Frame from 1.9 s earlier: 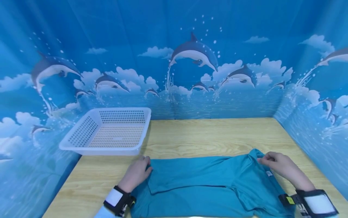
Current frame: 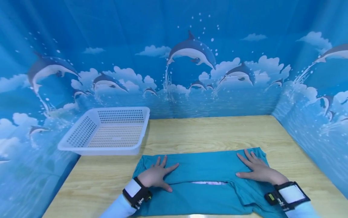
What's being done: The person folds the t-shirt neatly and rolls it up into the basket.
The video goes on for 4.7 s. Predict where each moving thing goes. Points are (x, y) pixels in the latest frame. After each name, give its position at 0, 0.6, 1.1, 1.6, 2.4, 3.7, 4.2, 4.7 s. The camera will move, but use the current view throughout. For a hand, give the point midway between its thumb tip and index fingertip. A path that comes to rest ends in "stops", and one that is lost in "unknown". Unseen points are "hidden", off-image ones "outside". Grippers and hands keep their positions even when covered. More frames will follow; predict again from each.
teal t-shirt: (209, 182) (209, 182) (210, 182) (208, 173) (195, 163) (198, 160) (192, 161) (194, 162)
left hand: (174, 178) (158, 177) (166, 175) (167, 173) (171, 174) (218, 148) (209, 145) (199, 139)
right hand: (237, 165) (258, 167) (232, 187) (229, 173) (221, 147) (168, 183) (180, 183) (187, 188)

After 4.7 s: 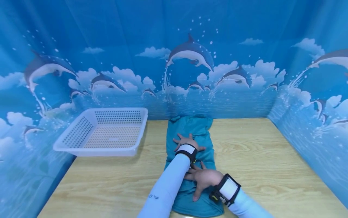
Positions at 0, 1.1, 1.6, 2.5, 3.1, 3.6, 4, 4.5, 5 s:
teal t-shirt: (191, 163) (192, 165) (192, 166) (192, 166) (191, 157) (191, 154) (190, 154) (190, 154) (192, 156)
left hand: (197, 140) (185, 148) (177, 194) (172, 202) (173, 176) (172, 173) (177, 175) (179, 184) (179, 182)
right hand: (185, 189) (195, 187) (214, 194) (216, 198) (212, 176) (209, 171) (204, 173) (205, 179) (205, 180)

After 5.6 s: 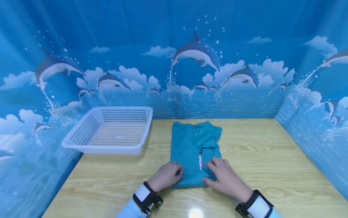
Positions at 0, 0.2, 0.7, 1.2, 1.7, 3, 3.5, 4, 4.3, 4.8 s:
left hand: (180, 177) (180, 177) (188, 173) (196, 182) (194, 172) (189, 169) (197, 167) (192, 169) (191, 172) (187, 167)
right hand: (203, 174) (203, 179) (203, 173) (206, 168) (202, 161) (203, 171) (202, 168) (207, 170) (205, 169) (201, 169)

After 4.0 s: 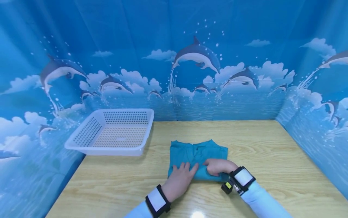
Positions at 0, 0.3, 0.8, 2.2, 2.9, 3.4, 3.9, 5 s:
teal t-shirt: (198, 160) (197, 161) (196, 161) (197, 170) (197, 171) (196, 174) stops
left hand: (193, 170) (192, 173) (188, 169) (193, 172) (189, 173) (187, 171) (189, 165) (172, 172)
right hand: (208, 171) (206, 170) (201, 170) (210, 175) (205, 168) (195, 169) (197, 165) (216, 170)

